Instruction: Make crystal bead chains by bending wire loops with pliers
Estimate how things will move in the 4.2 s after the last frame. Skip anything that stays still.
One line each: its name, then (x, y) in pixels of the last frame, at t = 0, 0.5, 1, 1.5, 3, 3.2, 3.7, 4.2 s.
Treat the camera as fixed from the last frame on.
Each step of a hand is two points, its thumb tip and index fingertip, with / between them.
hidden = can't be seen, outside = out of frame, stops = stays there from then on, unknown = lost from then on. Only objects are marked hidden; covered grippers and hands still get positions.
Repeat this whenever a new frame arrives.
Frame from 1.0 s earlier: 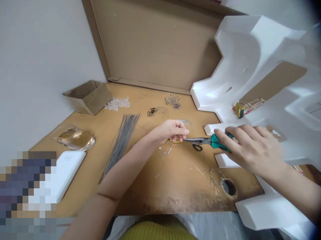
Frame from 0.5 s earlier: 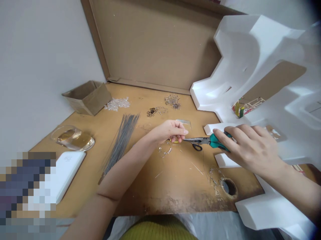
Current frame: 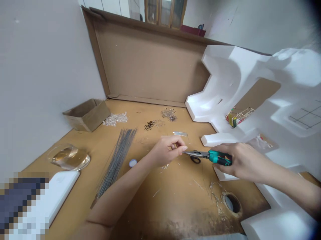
green-handled needle-nose pliers: (208, 154) (211, 155) (210, 155) (209, 157) (216, 163) (216, 160) stops

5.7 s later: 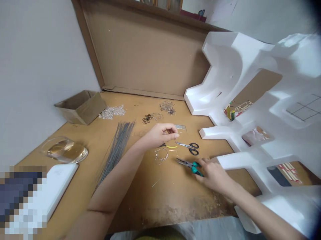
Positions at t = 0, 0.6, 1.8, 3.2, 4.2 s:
wire loop with crystal beads: (161, 156) (161, 156) (163, 156) (161, 166) (166, 172)
short thin wire piece: (179, 137) (182, 143) (184, 133) hidden hidden
left hand: (180, 136)/(176, 137) (182, 144)/(180, 145) (160, 149)/(160, 151) (170, 140)/(174, 142) (178, 148)/(175, 154)
right hand: (198, 172)/(197, 165) (190, 169)/(189, 160) (185, 133)/(185, 135) (174, 151)/(169, 149) (177, 149)/(179, 148)

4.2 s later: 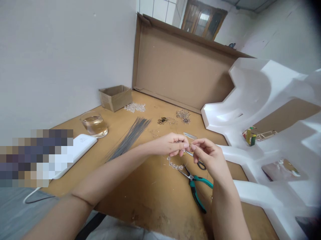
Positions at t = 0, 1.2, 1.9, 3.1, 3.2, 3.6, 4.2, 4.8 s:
wire loop with crystal beads: (176, 163) (178, 151) (175, 158) (174, 162) (174, 162) (174, 160) (173, 165) (173, 164)
left hand: (191, 146)/(187, 152) (187, 133)/(187, 138) (186, 152)/(185, 147) (184, 150)/(184, 149) (185, 149)/(185, 148) (189, 145)/(184, 150) (189, 148)/(182, 158) (189, 151)/(183, 155)
right hand: (191, 145)/(192, 147) (185, 147)/(185, 147) (189, 145)/(187, 149) (186, 151)/(187, 152) (186, 152)/(188, 153) (188, 151)/(188, 155) (186, 149)/(188, 150) (186, 151)/(190, 153)

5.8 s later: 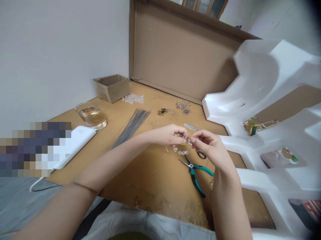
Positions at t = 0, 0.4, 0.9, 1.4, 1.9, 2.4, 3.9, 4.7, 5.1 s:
green-handled needle-nose pliers: (194, 169) (194, 169) (194, 169) (194, 169) (194, 171) (200, 169) (207, 158) stops
wire loop with crystal beads: (181, 149) (181, 148) (179, 145) (180, 143) (174, 143) stops
left hand: (188, 143)/(187, 143) (188, 142)/(188, 139) (190, 133)/(186, 134) (192, 128)/(187, 130) (187, 123)/(183, 126) stops
right hand: (189, 138)/(191, 141) (188, 140)/(188, 142) (186, 143)/(188, 138) (191, 141)/(192, 138) (197, 185)/(197, 164) (202, 176)/(199, 166) (207, 167)/(205, 168) (206, 167)/(203, 169) (207, 168)/(202, 164)

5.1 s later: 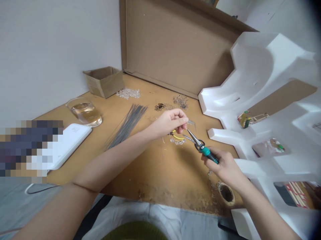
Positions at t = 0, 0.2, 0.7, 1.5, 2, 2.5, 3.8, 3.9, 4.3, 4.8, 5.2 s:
green-handled needle-nose pliers: (205, 151) (212, 146) (205, 133) (210, 137) (215, 139) (210, 142) (207, 146) (208, 147) (219, 159) (211, 158) (210, 159)
wire loop with crystal beads: (177, 140) (177, 140) (181, 154) (186, 152) (190, 155) (189, 159) (189, 163) (189, 162) (188, 157) stops
left hand: (188, 120)/(185, 122) (190, 122)/(186, 125) (200, 137)/(193, 137) (196, 134)/(190, 144) (199, 139)/(194, 142) (198, 145)/(194, 146) (199, 147)/(196, 145) (199, 145)/(195, 145) (196, 138)/(192, 139) stops
right hand: (207, 161)/(202, 157) (207, 154)/(205, 149) (194, 138)/(196, 137) (200, 142)/(201, 136) (203, 142)/(205, 138) (198, 147)/(200, 145) (198, 151)/(199, 148) (200, 150)/(201, 147) (217, 164)/(214, 157) (211, 164)/(207, 157) (211, 165)/(208, 162)

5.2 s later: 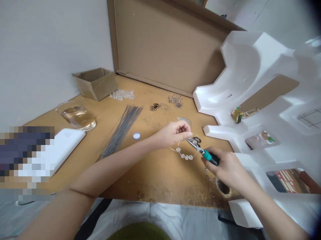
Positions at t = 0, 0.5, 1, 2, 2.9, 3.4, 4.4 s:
green-handled needle-nose pliers: (206, 155) (206, 157) (220, 147) (216, 142) (210, 147) (210, 145) (208, 145)
left hand: (193, 134)/(188, 135) (192, 135)/(188, 137) (192, 135)/(187, 135) (196, 139)/(192, 138) (194, 146)/(190, 145) (192, 149)/(189, 148) (195, 143)/(192, 142)
right hand: (207, 160)/(204, 158) (207, 162)/(208, 165) (211, 151)/(210, 151) (201, 141)/(204, 139) (197, 144)/(198, 143) stops

